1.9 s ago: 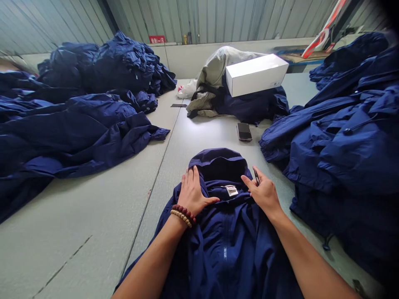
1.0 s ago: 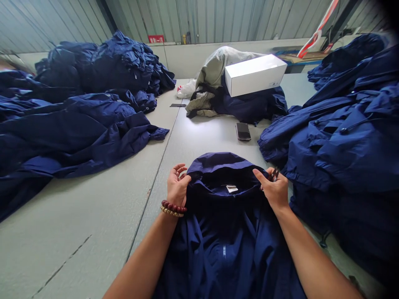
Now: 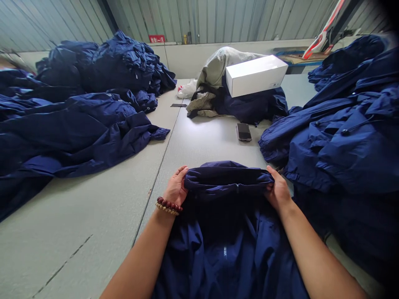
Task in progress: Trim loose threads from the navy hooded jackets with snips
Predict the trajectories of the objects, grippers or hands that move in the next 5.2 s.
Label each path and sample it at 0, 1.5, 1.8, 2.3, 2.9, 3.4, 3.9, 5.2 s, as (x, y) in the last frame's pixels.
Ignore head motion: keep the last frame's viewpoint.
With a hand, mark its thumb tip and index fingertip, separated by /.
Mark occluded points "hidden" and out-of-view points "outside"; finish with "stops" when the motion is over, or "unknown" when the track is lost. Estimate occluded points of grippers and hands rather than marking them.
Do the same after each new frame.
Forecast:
black thread snips: hidden (258, 200) (242, 195) (242, 195) (242, 195) (241, 193) (238, 199) (242, 193)
left hand: (189, 169)/(185, 167) (208, 178)/(209, 173) (218, 188)/(220, 179) (220, 188)/(223, 182) (216, 185)/(218, 184) (210, 181)/(211, 183) (221, 188)/(221, 191) (219, 186)/(219, 187)
right hand: (267, 166)/(272, 178) (243, 192)/(241, 187) (230, 194)/(228, 182) (231, 192)/(228, 186) (232, 193)/(229, 186) (234, 191)/(234, 180) (230, 199)/(228, 189) (232, 192)/(234, 184)

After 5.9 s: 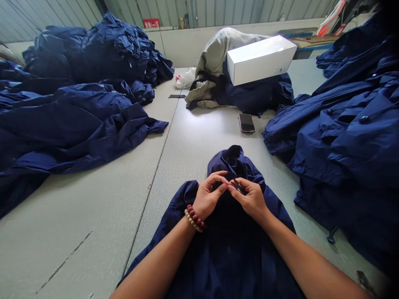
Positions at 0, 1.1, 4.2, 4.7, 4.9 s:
navy hooded jacket: (227, 236) (213, 187) (226, 197) (229, 247) (223, 232)
black thread snips: (239, 187) (212, 128) hidden outside (307, 210)
left hand: (229, 182)/(228, 185) (206, 129)/(206, 130) outside/(206, 298) outside (172, 202)/(158, 184)
right hand: (228, 186)/(228, 189) (206, 129)/(208, 132) (261, 297)/(256, 272) outside (272, 218)/(288, 212)

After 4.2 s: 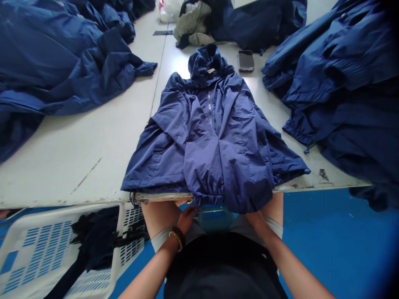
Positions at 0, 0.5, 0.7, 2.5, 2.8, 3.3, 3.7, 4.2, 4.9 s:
navy hooded jacket: (215, 137) (210, 136) (207, 139) hidden hidden outside hidden hidden hidden
navy hooded jacket: hidden hidden hidden hidden hidden hidden (21, 93) (15, 106) (66, 119)
black thread snips: hidden (268, 233) (280, 112) hidden hidden hidden (182, 103) (79, 114) (147, 127)
left hand: (200, 208)/(199, 209) (174, 225)/(192, 223) (160, 120)/(145, 111) unknown
right hand: (239, 202)/(238, 192) (246, 229)/(262, 236) (250, 123)/(265, 121) unknown

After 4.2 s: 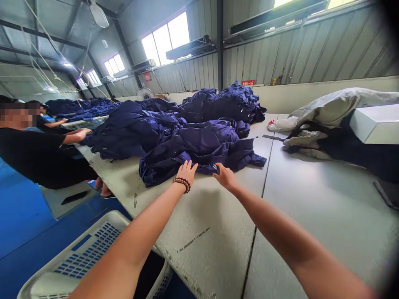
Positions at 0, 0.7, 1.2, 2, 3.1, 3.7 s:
navy hooded jacket: (203, 159) (231, 184) (301, 243) outside hidden hidden
black thread snips: (216, 169) (262, 204) outside outside hidden hidden
left hand: (195, 176)/(197, 163) (228, 218)/(225, 204) outside/(293, 296) outside outside (341, 295)/outside
right hand: (215, 174)/(217, 166) (265, 209)/(264, 212) outside outside unknown

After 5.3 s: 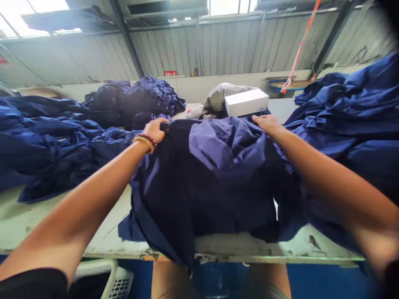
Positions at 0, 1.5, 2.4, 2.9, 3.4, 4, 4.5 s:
navy hooded jacket: (215, 179) (216, 182) (213, 181) (219, 195) (218, 192) (217, 190) (219, 197)
black thread snips: hidden hidden (262, 195) (307, 234) (299, 205) (281, 203) hidden
left hand: (167, 129)/(168, 123) (188, 220)/(193, 204) (179, 214)/(189, 205) (159, 241)/(174, 226) (163, 211)/(161, 217) (169, 206)/(167, 211) (163, 243)/(159, 250)
right hand: (253, 113)/(251, 123) (247, 216)/(248, 209) (252, 195)/(253, 190) (292, 233)/(288, 232) (278, 204)/(293, 216) (268, 199)/(280, 212) unknown

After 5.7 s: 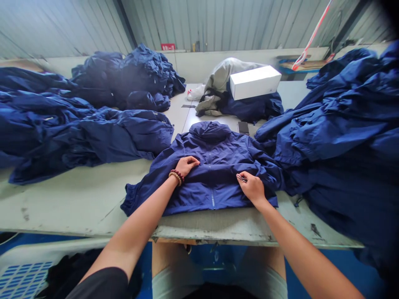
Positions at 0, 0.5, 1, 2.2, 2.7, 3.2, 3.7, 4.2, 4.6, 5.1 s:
navy hooded jacket: (212, 170) (216, 178) (216, 178) (209, 179) (202, 178) (202, 180) (201, 180) (204, 178) stops
black thread snips: (242, 179) (270, 214) (272, 273) (318, 155) (270, 154) (279, 186) (250, 174) (252, 173) (261, 169) (252, 177)
left hand: (203, 162)/(200, 164) (231, 253)/(224, 250) (230, 262)/(235, 263) (240, 179)/(240, 178) (227, 172)/(229, 171) (222, 169)/(225, 167) (221, 169)/(221, 163) (221, 167)/(222, 161) (232, 172)/(226, 185) (238, 180)/(233, 175)
right hand: (238, 176)/(238, 179) (257, 206)/(254, 206) (260, 262)/(257, 263) (283, 149)/(302, 158) (250, 152)/(263, 155) (268, 175)/(277, 181) (236, 172)/(244, 174) (237, 173)/(236, 170) (248, 164)/(250, 169) (240, 170)/(239, 173)

